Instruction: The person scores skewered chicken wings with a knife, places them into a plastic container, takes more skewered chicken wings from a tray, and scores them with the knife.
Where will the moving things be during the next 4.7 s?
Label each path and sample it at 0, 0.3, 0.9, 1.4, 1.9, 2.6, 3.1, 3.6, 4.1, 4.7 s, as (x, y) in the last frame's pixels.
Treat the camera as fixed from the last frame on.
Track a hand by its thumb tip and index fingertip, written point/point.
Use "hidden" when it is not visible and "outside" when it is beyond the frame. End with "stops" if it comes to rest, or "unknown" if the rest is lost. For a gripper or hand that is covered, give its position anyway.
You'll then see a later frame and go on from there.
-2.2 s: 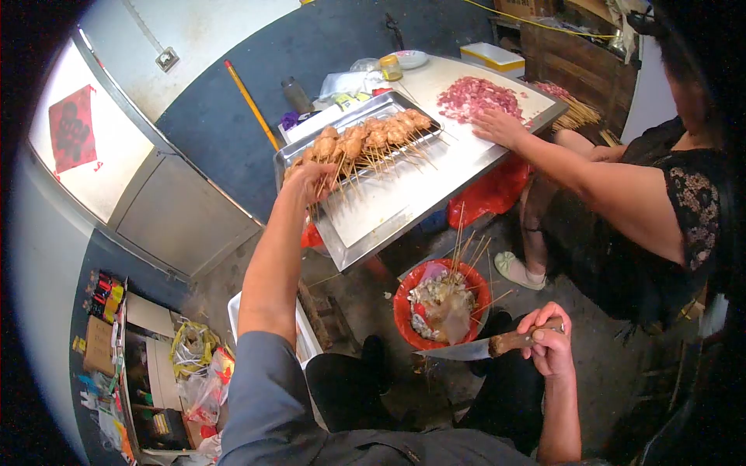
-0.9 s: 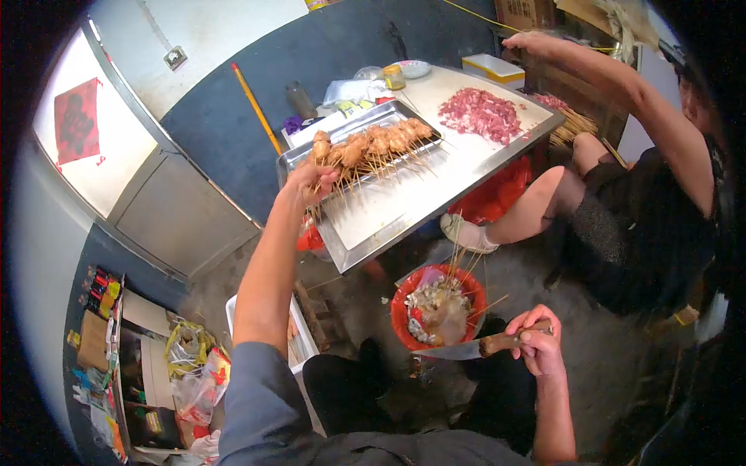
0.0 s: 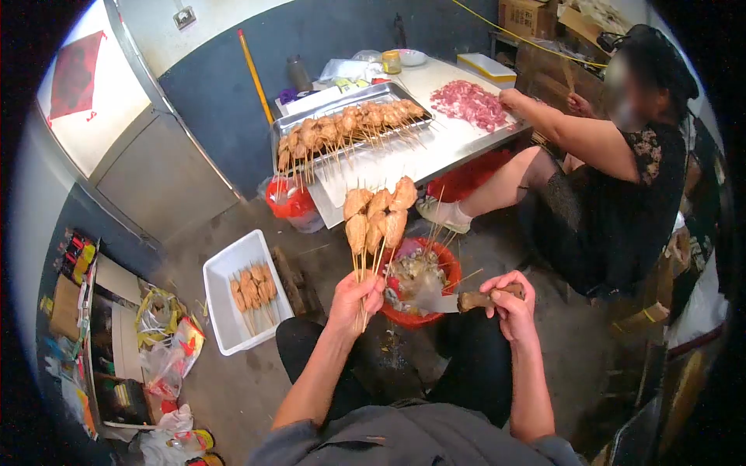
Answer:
wooden-handled knife: (459, 303) (461, 302) (464, 301) (465, 300) (463, 301) (465, 300) (463, 301) (463, 300) (468, 293) (431, 216)
bunch of skewered chicken wings: (375, 221) (357, 215) (359, 210) (362, 214) (362, 213) (361, 213) (361, 212) (363, 213) (362, 235) (365, 239)
left hand: (372, 275)/(375, 282) (372, 253)/(376, 258) (376, 242)/(378, 242) (363, 240)/(382, 242) (362, 238)/(377, 241) (365, 232)/(383, 241) (352, 233)/(381, 237) (380, 238)/(390, 240) (388, 268)/(395, 273) (390, 271)/(393, 276)
right hand: (496, 295)/(502, 287) (498, 293)/(504, 287) (503, 293)/(508, 286) (505, 291)/(511, 284) (503, 291)/(509, 284) (504, 291)/(511, 285) (502, 293)/(508, 286) (501, 293)/(507, 286) (511, 286)/(514, 280) (474, 207)/(479, 201)

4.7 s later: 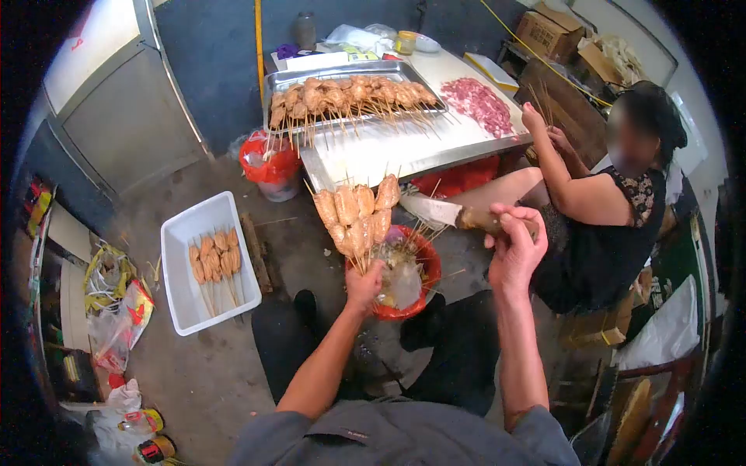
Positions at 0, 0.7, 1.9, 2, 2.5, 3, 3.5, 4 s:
wooden-handled knife: (459, 216) (444, 200) (410, 172) (400, 178) (409, 187) (398, 193) (416, 206) (426, 227)
right hand: (507, 216)/(513, 212) (484, 196)/(491, 193) (423, 142)/(425, 146) (409, 150)/(414, 155) (425, 161)/(430, 164) (410, 183)/(413, 182) (444, 190)/(445, 189) (462, 217)/(466, 212)

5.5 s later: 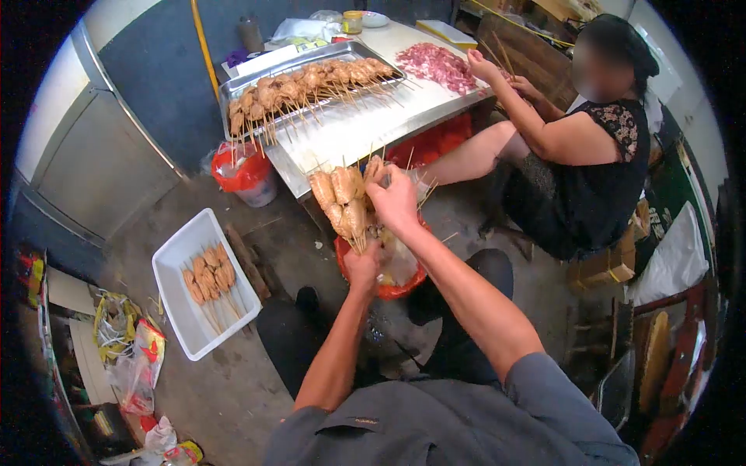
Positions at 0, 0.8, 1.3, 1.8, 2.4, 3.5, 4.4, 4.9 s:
wooden-handled knife: (375, 193) (382, 201) (392, 208) (426, 188) (396, 173) (362, 174) (369, 178) (396, 190)
right hand: (371, 180)/(379, 177) (390, 193)/(394, 192) (408, 198)/(408, 195) (466, 179)/(467, 177) (423, 160)/(425, 156) (365, 154)/(368, 156) (376, 160)/(380, 157) (428, 171)/(429, 169)

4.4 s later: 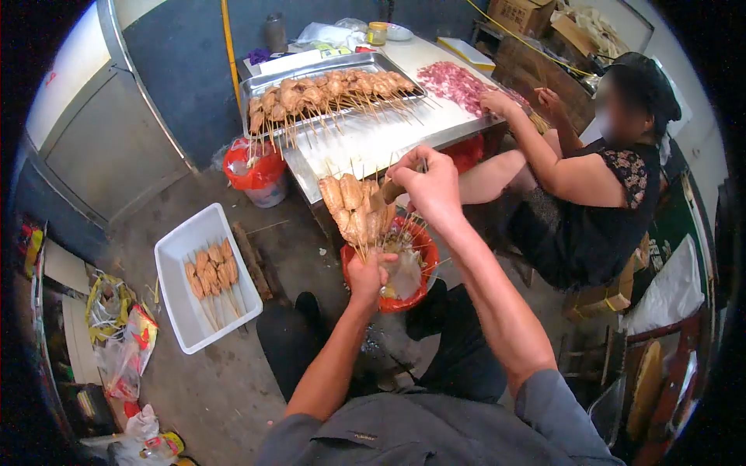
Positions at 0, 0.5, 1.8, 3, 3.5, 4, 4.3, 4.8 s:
wooden-handled knife: (388, 192) (417, 207) (403, 216) (396, 216) (398, 221) (404, 222) (430, 221) (430, 215)
right hand: (397, 175)/(401, 172) (450, 192)/(450, 190) (418, 203)/(422, 197) (404, 195)/(412, 195) (409, 208)/(410, 209) (414, 208)/(416, 208) (464, 207)/(465, 204) (464, 205)/(463, 202)

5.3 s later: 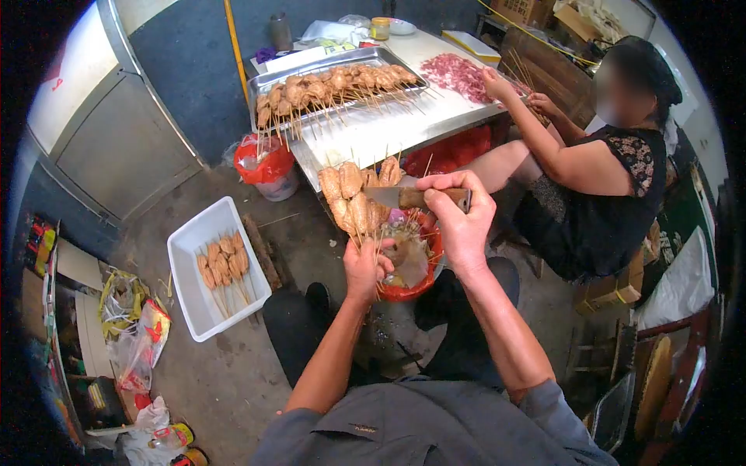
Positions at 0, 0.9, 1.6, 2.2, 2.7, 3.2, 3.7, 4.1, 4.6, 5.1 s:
wooden-handled knife: (402, 197) (404, 188) (398, 190) (375, 182) (374, 166) (365, 173) (366, 178) (364, 185) (368, 186) (375, 189)
right hand: (434, 191)/(437, 189) (421, 179)/(421, 176) (425, 181)/(425, 176) (402, 172)/(403, 168) (390, 137)/(394, 137) (376, 144)/(380, 146) (379, 148)/(383, 149) (370, 173)/(373, 171) (379, 176)/(378, 173) (392, 182)/(388, 177)

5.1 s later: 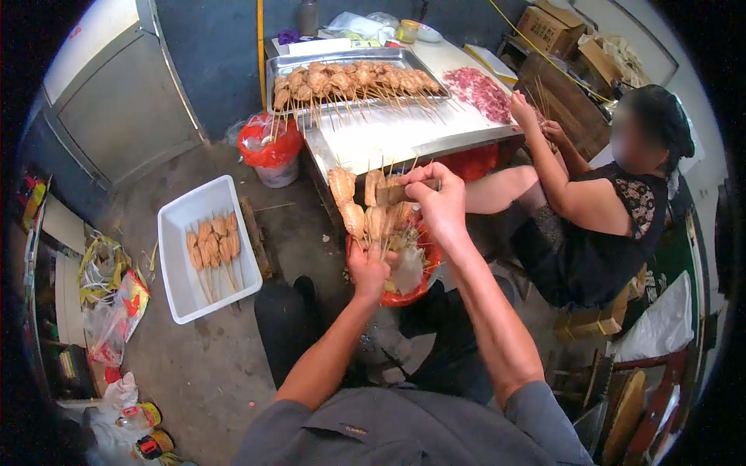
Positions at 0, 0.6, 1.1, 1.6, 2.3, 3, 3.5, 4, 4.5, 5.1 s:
wooden-handled knife: (394, 193) (425, 225) (415, 219) (387, 196) (405, 220) (415, 228) (416, 216) (399, 215) (419, 219) (404, 215)
right hand: (412, 188)/(409, 183) (461, 212)/(463, 209) (447, 208)/(449, 205) (390, 171)/(396, 168) (420, 203)/(420, 202) (441, 214)/(439, 214) (440, 206)/(440, 201) (411, 206)/(411, 207) (463, 203)/(463, 200) (444, 206)/(447, 204)

